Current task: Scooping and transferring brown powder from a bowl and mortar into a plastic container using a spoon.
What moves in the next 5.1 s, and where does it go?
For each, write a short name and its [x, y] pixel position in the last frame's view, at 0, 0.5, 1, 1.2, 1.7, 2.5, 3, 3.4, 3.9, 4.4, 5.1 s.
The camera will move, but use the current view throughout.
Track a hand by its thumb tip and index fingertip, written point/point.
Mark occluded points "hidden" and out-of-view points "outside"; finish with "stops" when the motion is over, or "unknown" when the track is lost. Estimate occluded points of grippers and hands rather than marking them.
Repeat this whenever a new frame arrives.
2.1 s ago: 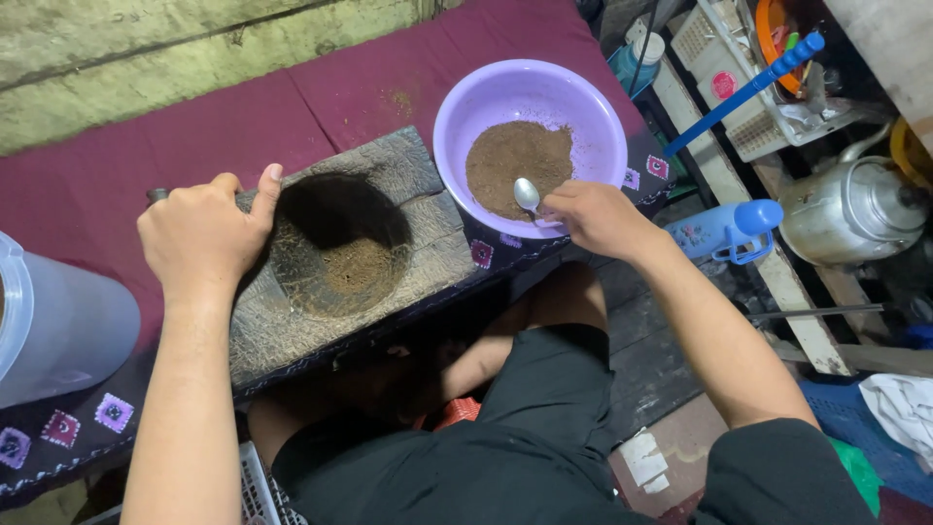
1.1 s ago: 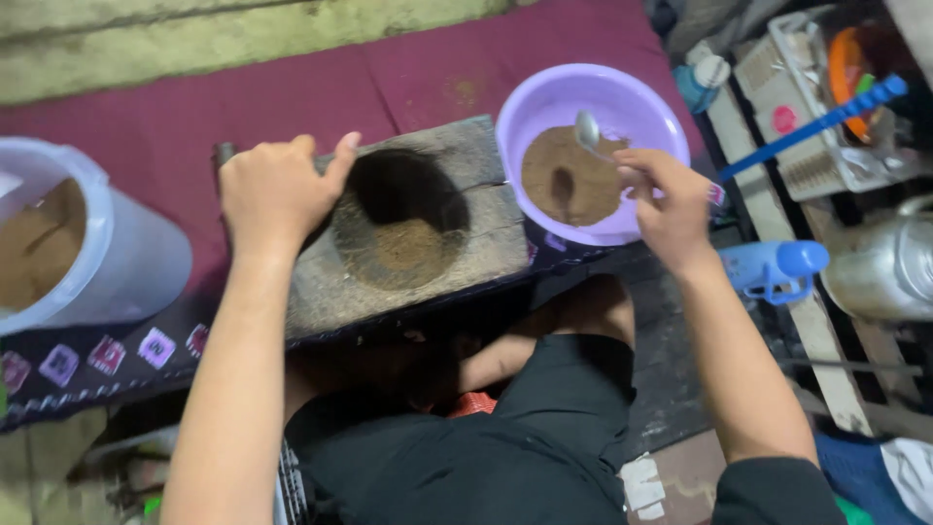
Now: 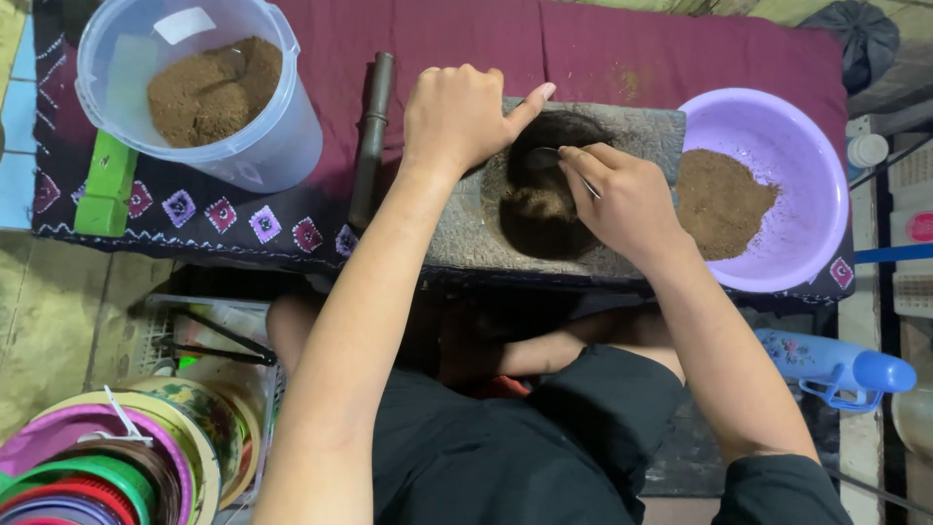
metal spoon: [566, 165] [556, 177] [543, 201] [542, 207] [554, 205] [559, 196] [576, 190] [586, 183] [562, 191] [578, 191] [561, 223]
right hand: [566, 167]/[558, 152] [556, 176]/[547, 171] [548, 209]/[529, 195] [537, 224]/[526, 202] [553, 216]/[533, 192] [567, 205]/[550, 188] [590, 193]/[585, 193] [590, 185]/[582, 176] [565, 195]/[553, 185] [581, 200]/[564, 188] [569, 231]/[558, 217]

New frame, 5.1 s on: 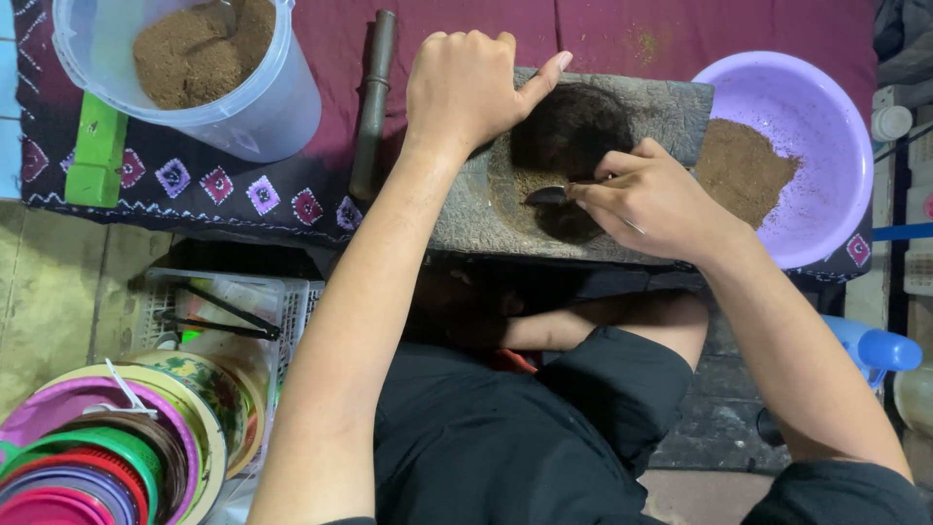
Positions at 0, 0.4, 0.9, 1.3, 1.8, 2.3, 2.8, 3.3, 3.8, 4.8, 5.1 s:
metal spoon: [574, 195] [613, 173] [596, 173] [589, 168] [588, 170] [581, 184] [572, 159] [557, 175] [609, 182] [598, 219] [582, 198]
left hand: [565, 60]/[487, 82] [567, 58]/[489, 81] [566, 58]/[488, 82] [567, 56]/[488, 82] [566, 57]/[488, 82] [568, 60]/[487, 85] [567, 59]/[488, 82] [567, 56]/[489, 82] [567, 54]/[489, 85] [564, 90]/[488, 82] [564, 91]/[489, 80]
right hand: [583, 203]/[571, 188] [621, 179]/[620, 168] [596, 168]/[602, 170] [618, 162]/[596, 163] [599, 159]/[591, 164] [593, 163]/[602, 185] [576, 158]/[568, 146] [573, 178]/[555, 175] [612, 185]/[608, 179] [648, 258]/[652, 251] [638, 240]/[639, 240]

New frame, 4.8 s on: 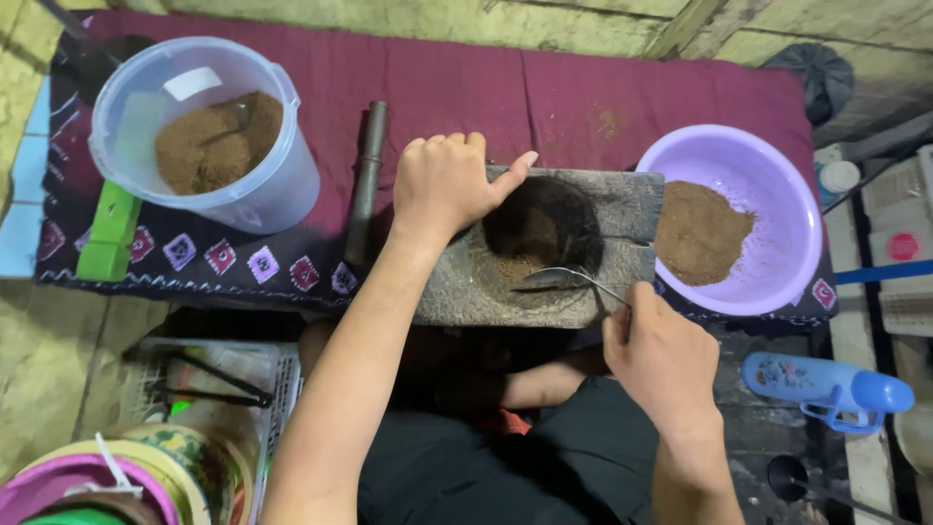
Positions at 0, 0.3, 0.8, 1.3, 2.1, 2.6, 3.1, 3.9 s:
metal spoon: [574, 277] [559, 258] [546, 202] [539, 234] [538, 253] [545, 258] [539, 273] [595, 235]
left hand: [534, 169]/[469, 163] [534, 171]/[469, 162] [532, 157]/[467, 160] [530, 153]/[467, 160] [531, 158]/[467, 159] [532, 158]/[469, 159] [535, 156]/[471, 156] [540, 149]/[471, 156]
right hand: [623, 312]/[626, 305] [614, 295]/[615, 295] [590, 240]/[572, 210] [597, 266]/[566, 232] [601, 276]/[572, 251] [588, 271]/[592, 271] [565, 274]/[563, 280] [648, 243]/[619, 242]

